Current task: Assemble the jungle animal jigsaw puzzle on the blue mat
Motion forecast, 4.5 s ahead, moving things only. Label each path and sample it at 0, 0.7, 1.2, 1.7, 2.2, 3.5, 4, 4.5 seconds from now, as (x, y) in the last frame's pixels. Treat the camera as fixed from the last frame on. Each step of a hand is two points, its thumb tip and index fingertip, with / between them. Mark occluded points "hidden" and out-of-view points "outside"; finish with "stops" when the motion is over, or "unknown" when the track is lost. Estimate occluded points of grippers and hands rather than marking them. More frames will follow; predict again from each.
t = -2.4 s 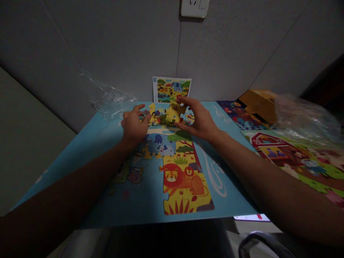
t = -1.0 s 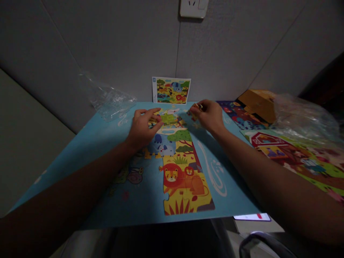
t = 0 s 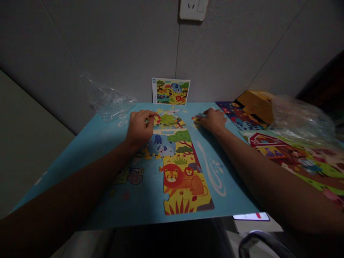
orange patterned puzzle piece: hidden hidden hidden (185, 113) (169, 119) hidden hidden hidden
light green puzzle piece: (169, 120) (169, 120) (169, 120) (169, 120) (169, 120) (169, 120) (168, 118) (176, 111)
left hand: (153, 118)/(158, 117) (156, 128)/(161, 122) (157, 128)/(162, 122) (165, 129)/(164, 113) (165, 124)/(167, 110) (159, 123)/(155, 116) (159, 123)/(155, 116) (162, 124)/(157, 108)
right hand: (200, 115)/(204, 112) (180, 126)/(177, 113) (182, 127)/(176, 113) (188, 108)/(188, 109) (172, 119)/(174, 120) (169, 125)/(169, 122) (170, 125)/(169, 112) (178, 118)/(176, 108)

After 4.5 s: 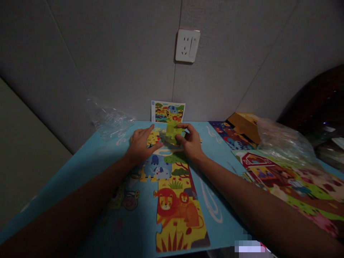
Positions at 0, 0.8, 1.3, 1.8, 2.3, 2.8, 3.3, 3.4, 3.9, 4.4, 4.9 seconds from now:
dark green puzzle piece: hidden (155, 140) (160, 141) (172, 137) (182, 135) hidden hidden hidden hidden hidden hidden
yellow patterned puzzle piece: hidden hidden hidden hidden (153, 137) (157, 140) (159, 140) (160, 139) (175, 137) hidden hidden
left hand: (160, 143)/(156, 128) (147, 133)/(149, 131) (153, 134)/(151, 135) (155, 137)/(156, 136) (154, 141)/(148, 131) (158, 146)/(156, 135) (156, 144)/(159, 133) (157, 142)/(158, 133) (159, 145)/(155, 136) (159, 146)/(157, 134) (159, 144)/(160, 131)
right hand: (175, 138)/(173, 129) (183, 139)/(177, 138) (165, 144)/(164, 143) (177, 132)/(176, 136) (183, 135)/(185, 132) (163, 146)/(162, 133) (164, 143)/(160, 138) (165, 141)/(161, 137) (182, 136)/(181, 136) (163, 146)/(160, 130) (164, 144)/(163, 132)

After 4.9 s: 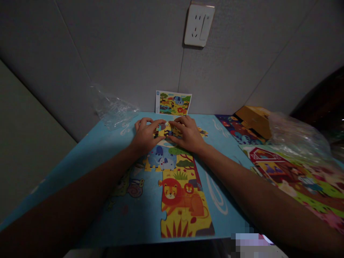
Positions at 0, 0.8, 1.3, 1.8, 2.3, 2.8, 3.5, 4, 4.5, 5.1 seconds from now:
assembled lion and elephant puzzle section: (180, 185) (180, 185) (180, 185) (179, 185) (179, 166) (179, 167) (179, 167) (182, 168) stops
yellow and black puzzle piece: (167, 131) (182, 129) (182, 129) (182, 129) hidden hidden hidden hidden hidden hidden
orange and yellow animal puzzle piece: hidden (158, 133) (158, 133) (157, 131) (157, 125) (176, 126) (179, 129) hidden hidden hidden
left hand: (162, 136)/(164, 123) (163, 137)/(158, 127) (161, 137)/(158, 127) (159, 134)/(157, 127) (159, 130)/(153, 115) (163, 139)/(160, 121) (153, 134)/(151, 133) (155, 131)/(148, 121) (160, 135)/(158, 129) (160, 135)/(162, 121)
right hand: (168, 136)/(167, 124) (189, 127)/(190, 127) (156, 165)/(166, 160) (154, 172)/(165, 166) (159, 151)/(169, 153) (183, 123)/(183, 127) (180, 129)/(181, 131) (171, 136)/(171, 133) (168, 135)/(167, 129) (170, 131)/(168, 127)

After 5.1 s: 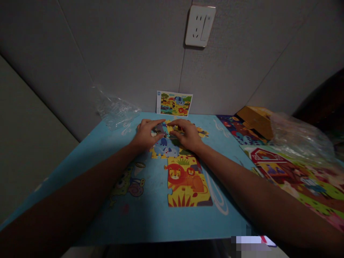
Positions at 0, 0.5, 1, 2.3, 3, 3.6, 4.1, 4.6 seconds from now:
blue and yellow puzzle piece: (164, 129) (164, 122) (183, 123) hidden hidden hidden hidden hidden
green foliage puzzle piece: hidden hidden hidden (163, 129) (167, 127) (178, 123) hidden hidden
green and white treetop puzzle piece: hidden hidden hidden hidden hidden (166, 130) (165, 130) (156, 123)
left hand: (161, 135)/(163, 121) (157, 124)/(157, 123) (149, 130)/(152, 124) (158, 134)/(158, 131) (159, 135)/(160, 126) (156, 131)/(158, 120) (160, 136)/(162, 131) (150, 121)/(152, 116)
right hand: (171, 131)/(168, 126) (179, 123)/(178, 119) (190, 120)/(189, 124) (181, 124)/(182, 123) (168, 132)/(172, 124) (179, 124)/(181, 124) (167, 136)/(168, 129) (165, 133)/(168, 135)

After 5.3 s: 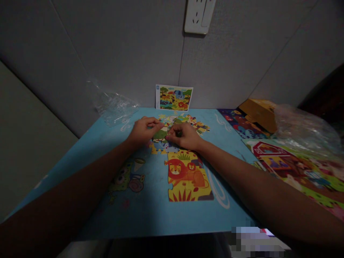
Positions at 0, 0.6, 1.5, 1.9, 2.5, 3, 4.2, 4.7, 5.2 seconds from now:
green and white treetop puzzle piece: (162, 133) (182, 120) hidden hidden hidden hidden (180, 121) stops
teal and orange puzzle piece: hidden hidden (154, 122) (160, 127) (163, 134) (161, 151) (156, 132) (158, 130) (152, 124)
left hand: (162, 125)/(161, 127) (159, 130)/(158, 124) (142, 123)/(141, 113) (157, 129)/(156, 124) unknown
right hand: (166, 138)/(171, 140) (187, 119)/(188, 123) (171, 127)/(168, 123) (167, 131)/(164, 128) (169, 125)/(168, 120) (159, 143)/(170, 145) (168, 126)/(173, 135) (168, 130)/(173, 139) (183, 122)/(184, 116)

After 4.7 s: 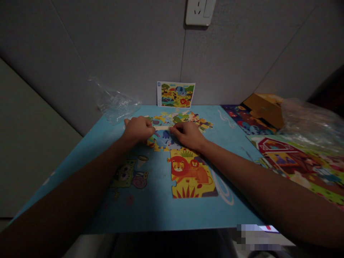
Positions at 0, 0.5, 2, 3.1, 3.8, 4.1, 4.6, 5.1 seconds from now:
green and white treetop puzzle piece: (183, 118) (181, 119) (185, 118) (176, 114) hidden hidden hidden hidden
teal and orange puzzle piece: (161, 128) (154, 121) (148, 122) hidden hidden hidden hidden hidden
orange giraffe puzzle piece: hidden hidden hidden hidden hidden (183, 117) (181, 114) (157, 120)
left hand: (152, 129)/(149, 133) (148, 117)/(146, 115) (153, 126)/(143, 113) (160, 127)/(159, 124) (155, 127)/(154, 120) (152, 121)/(147, 117) (153, 122)/(151, 116) (155, 123)/(153, 117)
right hand: (171, 128)/(176, 137) (185, 118)/(187, 113) (183, 119)/(190, 115) (179, 114)/(184, 116) (180, 122)/(177, 116) (188, 119)/(192, 114) (186, 114)/(188, 109) (195, 113)/(196, 108)

